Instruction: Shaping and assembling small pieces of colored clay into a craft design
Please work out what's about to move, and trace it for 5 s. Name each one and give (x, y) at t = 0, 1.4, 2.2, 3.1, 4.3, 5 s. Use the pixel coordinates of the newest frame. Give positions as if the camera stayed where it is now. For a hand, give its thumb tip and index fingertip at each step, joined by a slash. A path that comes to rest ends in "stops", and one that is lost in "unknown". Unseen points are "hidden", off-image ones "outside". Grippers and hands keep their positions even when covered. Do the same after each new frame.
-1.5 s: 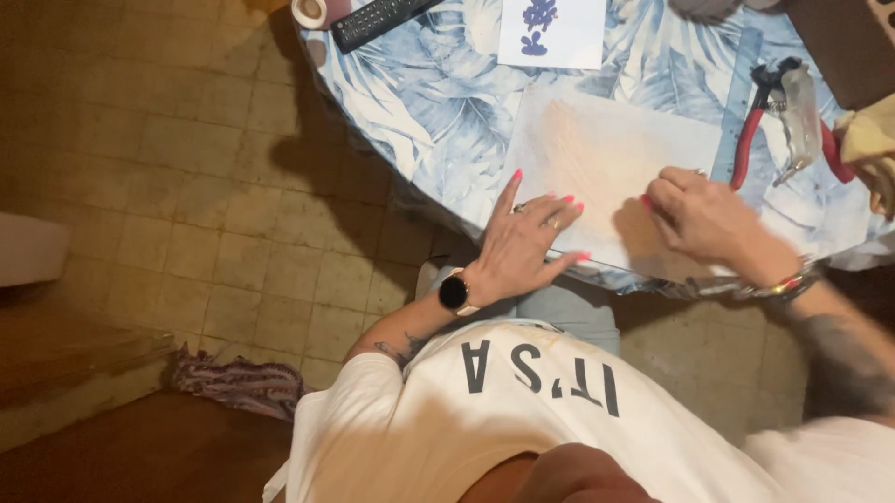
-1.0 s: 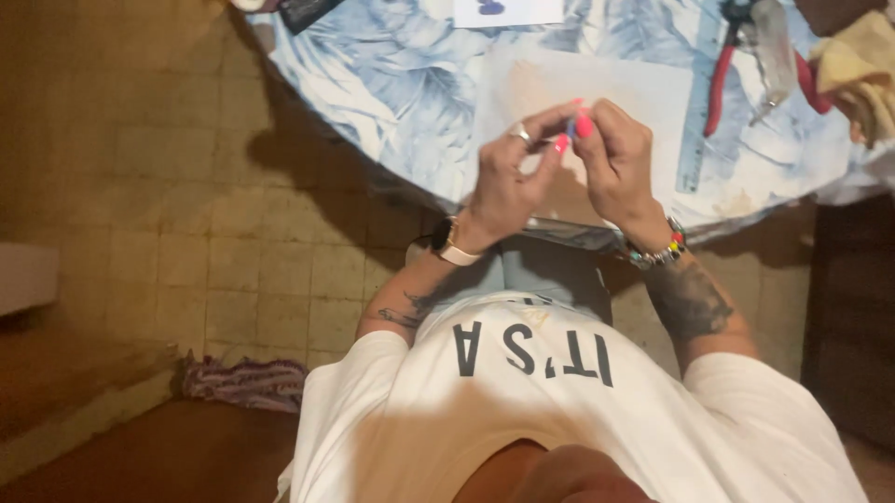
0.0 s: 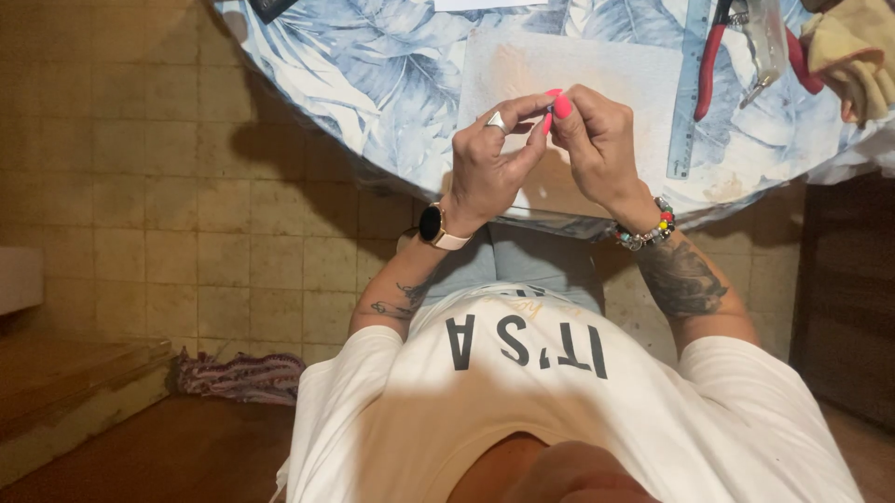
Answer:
small blue clay piece: (550, 109) (544, 119) hidden hidden hidden (560, 156)
left hand: (545, 122)/(549, 98) (537, 137)/(540, 109) (542, 201)/(536, 160) (540, 213)/(533, 162) (540, 220)/(532, 161) (561, 161)/(563, 141)
right hand: (558, 101)/(557, 131) (552, 109)/(540, 131) (540, 122)/(551, 122) (512, 92)/(522, 93) (627, 180)/(628, 175) (564, 142)/(549, 169)

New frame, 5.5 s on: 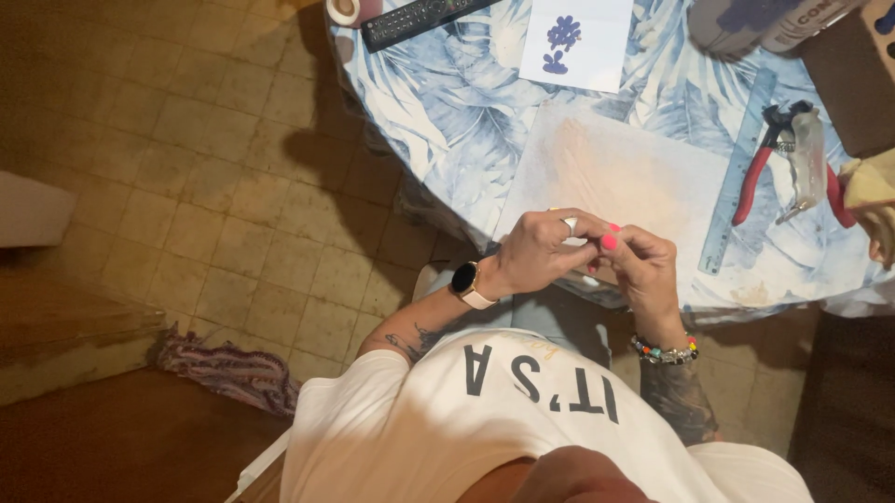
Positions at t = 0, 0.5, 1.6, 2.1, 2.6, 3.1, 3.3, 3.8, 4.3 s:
small blue clay piece: (606, 234) (603, 237) (600, 229) (597, 231) (592, 231) (595, 226) (597, 179) (561, 141) (555, 145)
left hand: (602, 244)/(607, 242) (601, 246)/(607, 236) (597, 233)/(601, 225) (596, 236)/(599, 228) (591, 235)/(594, 227) (592, 227)/(597, 218) (593, 187)/(599, 174) (567, 150)/(558, 138) (565, 156)/(554, 144)
right hand: (599, 234)/(601, 252) (608, 222)/(601, 254) (609, 213)/(594, 241) (604, 213)/(592, 244) (598, 213)/(584, 243) (599, 207)/(588, 239) (603, 170)/(587, 197) (572, 157)/(558, 152) (558, 165)/(550, 156)

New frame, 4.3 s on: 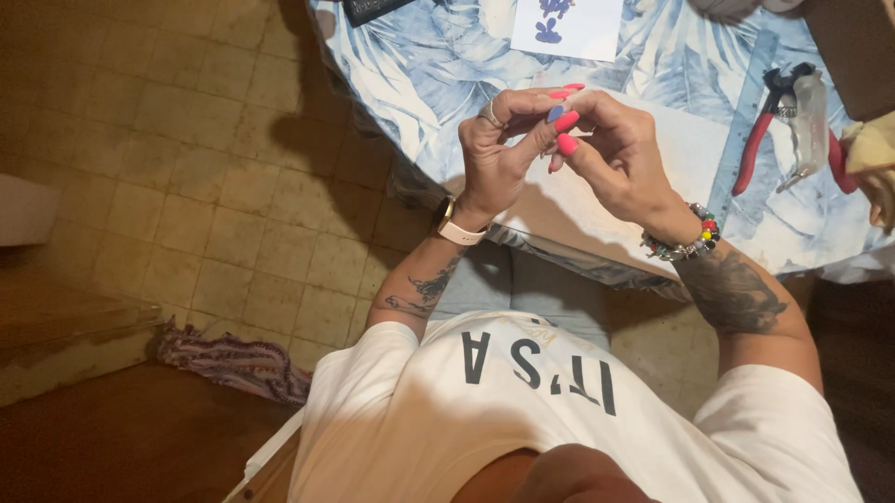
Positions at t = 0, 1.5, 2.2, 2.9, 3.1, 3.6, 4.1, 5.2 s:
small blue clay piece: (555, 113) (559, 111) hidden hidden hidden hidden hidden (559, 20)
left hand: (566, 125)/(555, 113) (560, 116)/(562, 100) (539, 109)/(536, 90) (540, 24)/(544, 3) (532, 6)/outside (520, 29)/(519, 8) (527, 41)/(529, 7) (529, 46)/(535, 18)
right hand: (559, 135)/(550, 126) (579, 104)/(551, 111) (613, 67)/(609, 78) (599, 5)/(600, 9) (598, 14)/(592, 17) (579, 7)/(572, 9) (569, 12)/(565, 16) (570, 19)/(563, 17)

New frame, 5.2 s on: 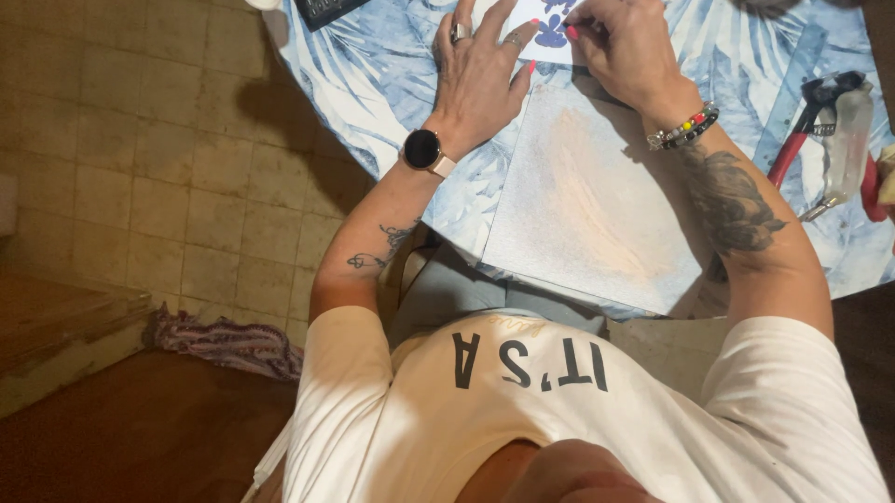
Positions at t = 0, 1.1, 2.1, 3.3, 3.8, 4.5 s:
small blue clay piece: (565, 27) hidden hidden hidden hidden (671, 203)
left hand: (527, 63)/(535, 28) (524, 59)/(522, 22) (523, 64)/(524, 27) (524, 65)/(522, 32) (523, 53)/(522, 29) (655, 227)/(658, 224)

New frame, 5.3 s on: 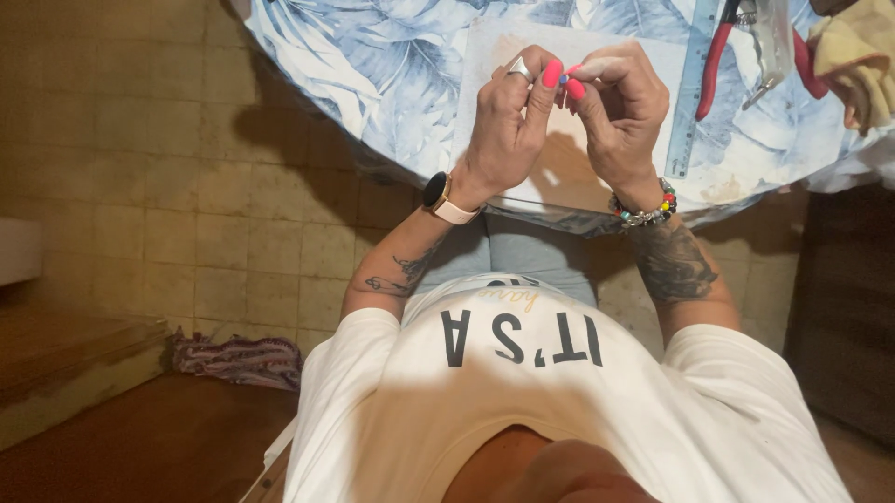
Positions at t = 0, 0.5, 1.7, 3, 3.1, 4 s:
small blue clay piece: (564, 80) hidden hidden (549, 98) (554, 100) hidden
left hand: (555, 69)/(563, 96) (549, 69)/(545, 104) (549, 85)/(550, 119) (536, 94)/(534, 127) (528, 97)/(529, 119) (533, 195)/(531, 156)
right hand: (573, 79)/(575, 77) (597, 66)/(585, 80) (564, 88)/(557, 112) (558, 90)/(557, 115) (560, 88)/(559, 115) (568, 148)/(577, 143)

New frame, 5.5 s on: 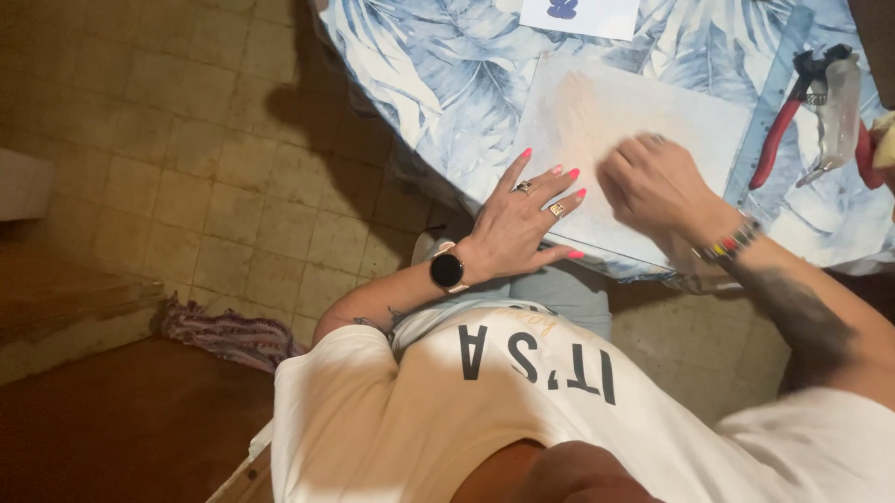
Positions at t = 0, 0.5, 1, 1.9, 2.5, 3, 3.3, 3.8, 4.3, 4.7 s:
left hand: (577, 255)/(580, 196) (576, 255)/(582, 196) (583, 252)/(586, 197) (621, 184)/(638, 167) (622, 182)/(639, 161) (618, 184)/(628, 163) (615, 183)/(627, 165) (614, 188)/(624, 171) (610, 190)/(619, 173) (592, 192)/(601, 169)
right hand: (605, 168)/(616, 179) (579, 113)/(599, 131) (679, 211)/(686, 201) (641, 167)/(621, 186) (651, 164)/(631, 180) (650, 163)/(632, 184) (640, 167)/(626, 183) (635, 171)/(620, 187) (631, 177)/(616, 192) (627, 164)/(625, 179)

